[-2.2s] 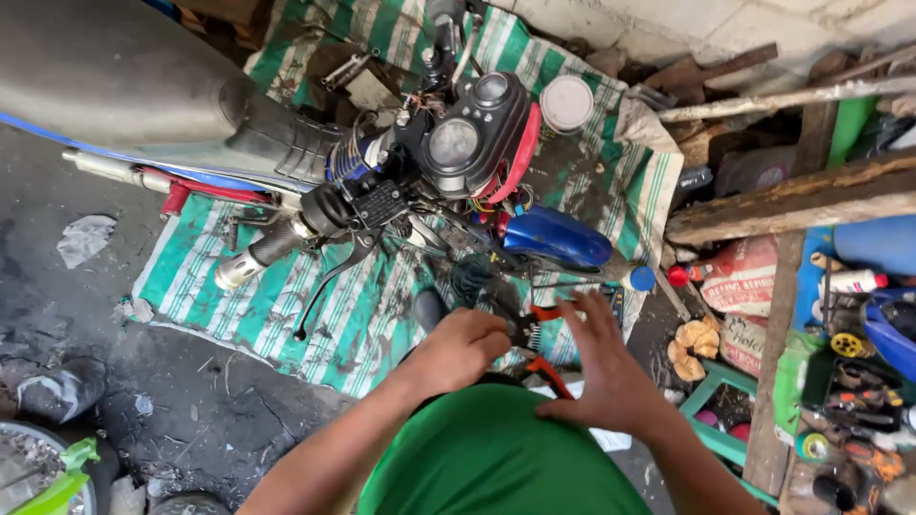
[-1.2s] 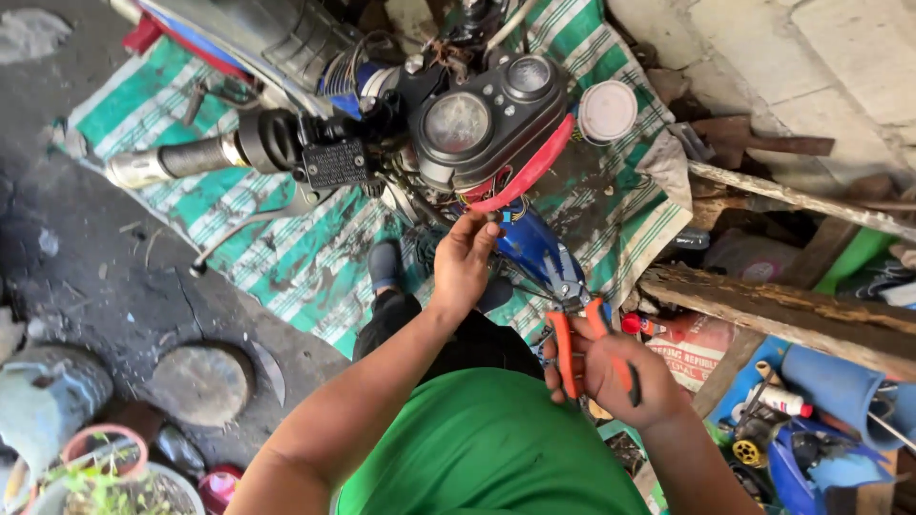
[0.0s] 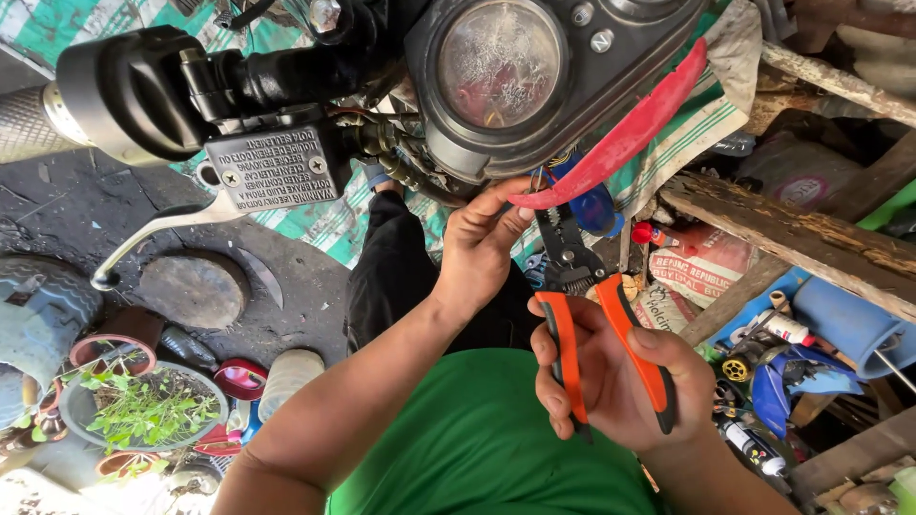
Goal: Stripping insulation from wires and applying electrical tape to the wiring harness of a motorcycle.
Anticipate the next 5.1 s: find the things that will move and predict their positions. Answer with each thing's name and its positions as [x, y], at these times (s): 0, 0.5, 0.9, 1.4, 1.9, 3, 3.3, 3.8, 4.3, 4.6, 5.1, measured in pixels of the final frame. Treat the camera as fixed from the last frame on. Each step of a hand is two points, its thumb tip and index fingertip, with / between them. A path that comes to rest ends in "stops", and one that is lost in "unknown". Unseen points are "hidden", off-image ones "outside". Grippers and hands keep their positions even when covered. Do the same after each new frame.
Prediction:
orange-handled wire stripper: [582, 296] [582, 289] [584, 289] [587, 293] [592, 297] [592, 279] [600, 297] [600, 293] [609, 269] [616, 262] [614, 255]
right hand: [635, 334]/[536, 306] [634, 324]/[536, 302] [630, 318]/[544, 306] [629, 325]/[557, 313] [644, 331]/[549, 310] [646, 301]/[555, 303] [652, 340]/[558, 323] [604, 341]/[637, 266] [613, 334]/[644, 231] [625, 336]/[660, 218] [648, 328]/[651, 211]

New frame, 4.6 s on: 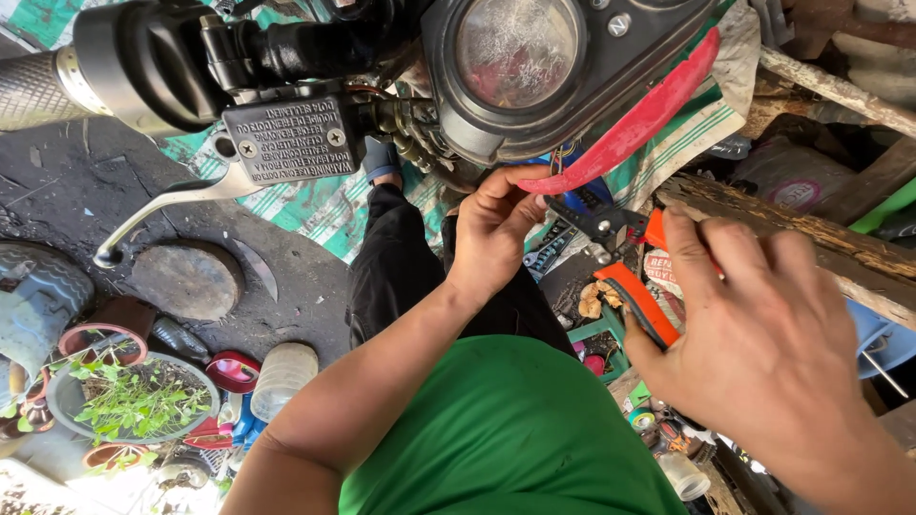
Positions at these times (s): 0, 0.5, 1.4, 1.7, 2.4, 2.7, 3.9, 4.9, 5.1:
orange-handled wire stripper: [627, 250] [627, 242] [623, 228] [629, 221] [635, 205] [638, 201] [633, 257] [631, 247] [631, 246]
right hand: [634, 324]/[673, 206] [659, 314]/[667, 197] [647, 222]/[645, 177] [692, 235]/[641, 169] [660, 205]/[646, 143] [689, 190]/[646, 135] [628, 320]/[661, 233] [636, 310]/[657, 226] [631, 311]/[665, 221]

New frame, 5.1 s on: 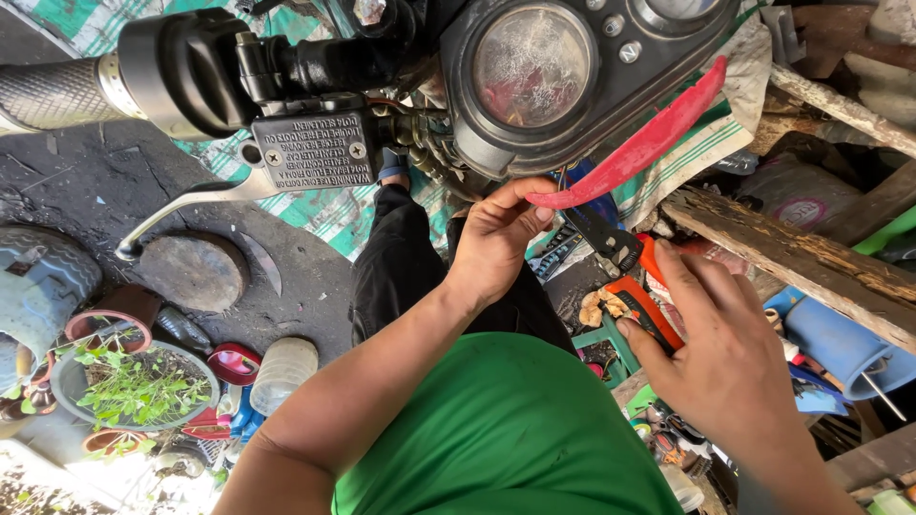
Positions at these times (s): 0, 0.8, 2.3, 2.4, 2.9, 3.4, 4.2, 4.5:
orange-handled wire stripper: [630, 263] [645, 269] [653, 261] [653, 260] [640, 274] [659, 286] [630, 425] [639, 441]
left hand: [551, 210]/[555, 193] [551, 208]/[556, 188] [553, 209]/[569, 202] [558, 219]/[566, 195] [561, 216]/[560, 187] [551, 251]/[544, 253] [635, 373]/[626, 367] [711, 387]/[681, 399]
right hand: [627, 325]/[663, 240] [649, 328]/[664, 254] [654, 312]/[672, 252] [652, 313]/[673, 250] [634, 324]/[662, 257] [641, 341]/[676, 284] [658, 439]/[636, 413] [683, 456]/[653, 430]

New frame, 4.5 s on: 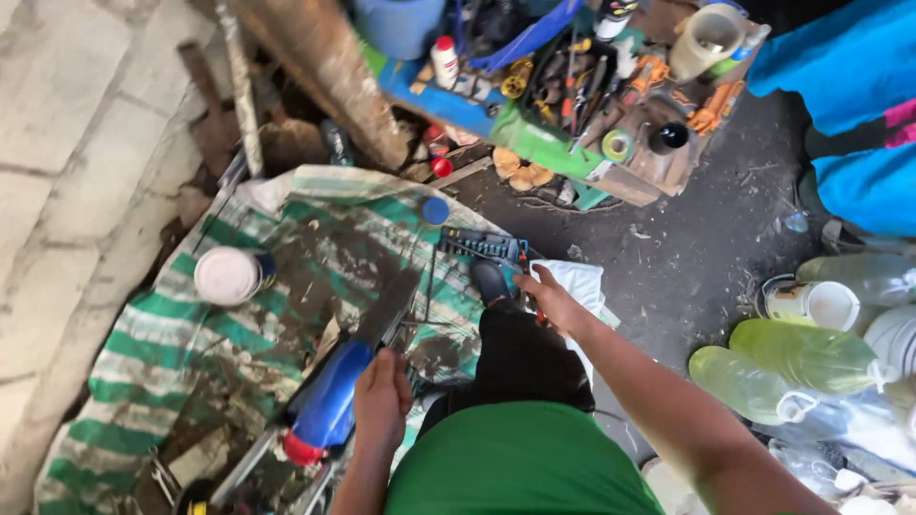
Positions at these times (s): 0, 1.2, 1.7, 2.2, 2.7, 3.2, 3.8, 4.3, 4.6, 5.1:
orange-handled wire stripper: [535, 293] [570, 80] stops
roll of green electrical tape: [618, 145] [618, 144] [587, 180] [380, 363] outside outside outside outside outside outside
left hand: [384, 351]/[410, 366] [504, 241]/[512, 251] [512, 229]/[513, 227] [343, 420]/[335, 405] outside outside outside outside outside outside
right hand: [516, 274]/[530, 263] [601, 161]/[613, 148] [591, 198]/[587, 196] [415, 375]/[398, 359] outside outside outside outside outside outside

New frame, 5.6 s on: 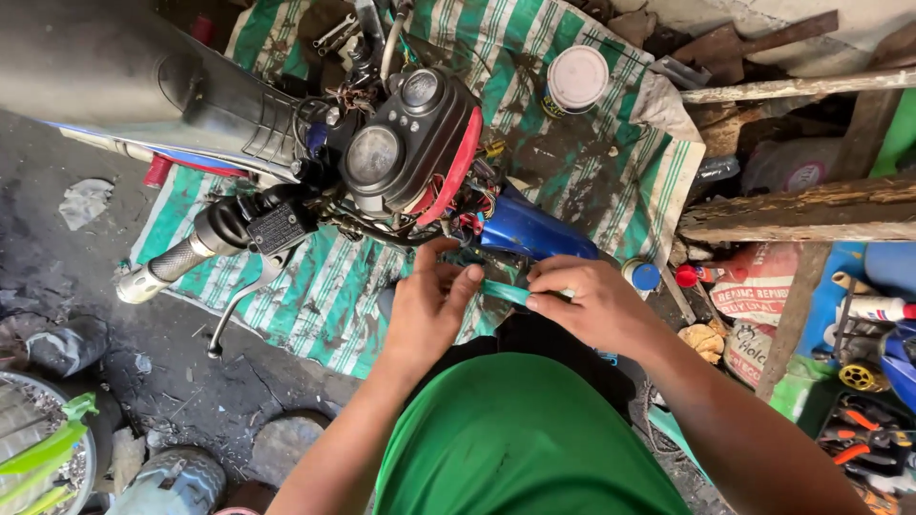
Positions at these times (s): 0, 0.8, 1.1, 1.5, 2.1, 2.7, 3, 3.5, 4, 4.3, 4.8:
roll of green electrical tape: [558, 295] hidden hidden hidden [725, 429] [882, 435] [891, 429] [689, 266] [513, 153] outside outside
strip of green tape: [504, 292] hidden hidden hidden [662, 346] [796, 358] [791, 349] [671, 301] [451, 312] [454, 299] [454, 280]
left hand: [478, 271]/[458, 249] [539, 271]/[528, 263] [541, 262]/[526, 259] [571, 238]/[558, 230] [680, 334]/[677, 326] [820, 351]/[787, 340] [806, 339]/[787, 333] [681, 304]/[677, 291] [450, 306]/[450, 294] [444, 287]/[445, 272] [440, 268]/[437, 247]
right hand: [529, 296]/[524, 298] [513, 307]/[522, 311] [518, 300]/[523, 313] [567, 375]/[566, 404] [734, 412]/[719, 416] [861, 410]/[897, 450] [862, 404]/[910, 447] [668, 282]/[681, 239] [505, 187]/[543, 99] outside outside

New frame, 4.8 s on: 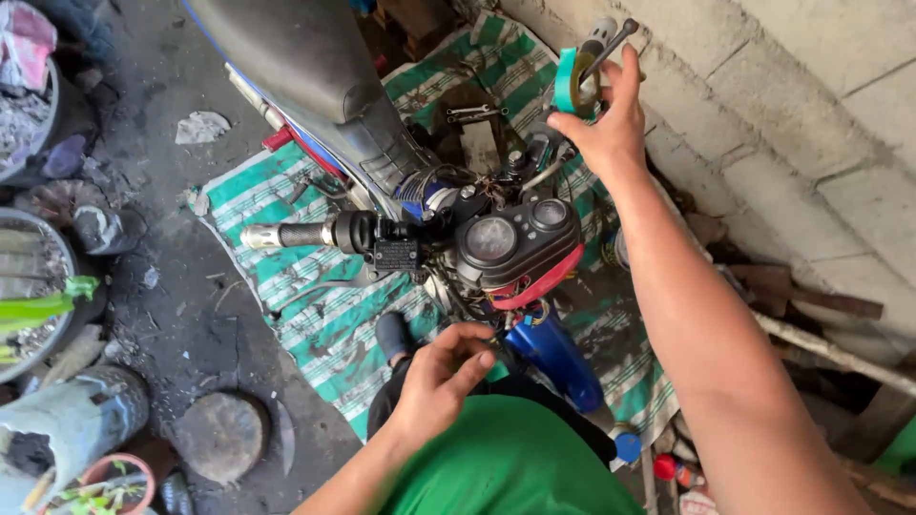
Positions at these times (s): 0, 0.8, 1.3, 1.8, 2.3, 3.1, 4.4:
roll of green electrical tape: [577, 82] [559, 118] hidden hidden hidden hidden hidden
strip of green tape: [494, 369] [507, 387] [526, 391] [560, 414] [550, 345] [525, 352] [519, 325]
left hand: [490, 355]/[492, 336] [491, 378]/[519, 339] [508, 379]/[521, 330] [499, 390]/[503, 343] [504, 328]/[501, 313] [506, 355]/[496, 335] [512, 324]/[501, 305]
right hand: [552, 116]/[629, 48] [500, 407]/[521, 365] [535, 397]/[546, 366] [581, 419]/[595, 399] [567, 353]/[580, 331] [542, 366]/[555, 342] [523, 335]/[521, 326]

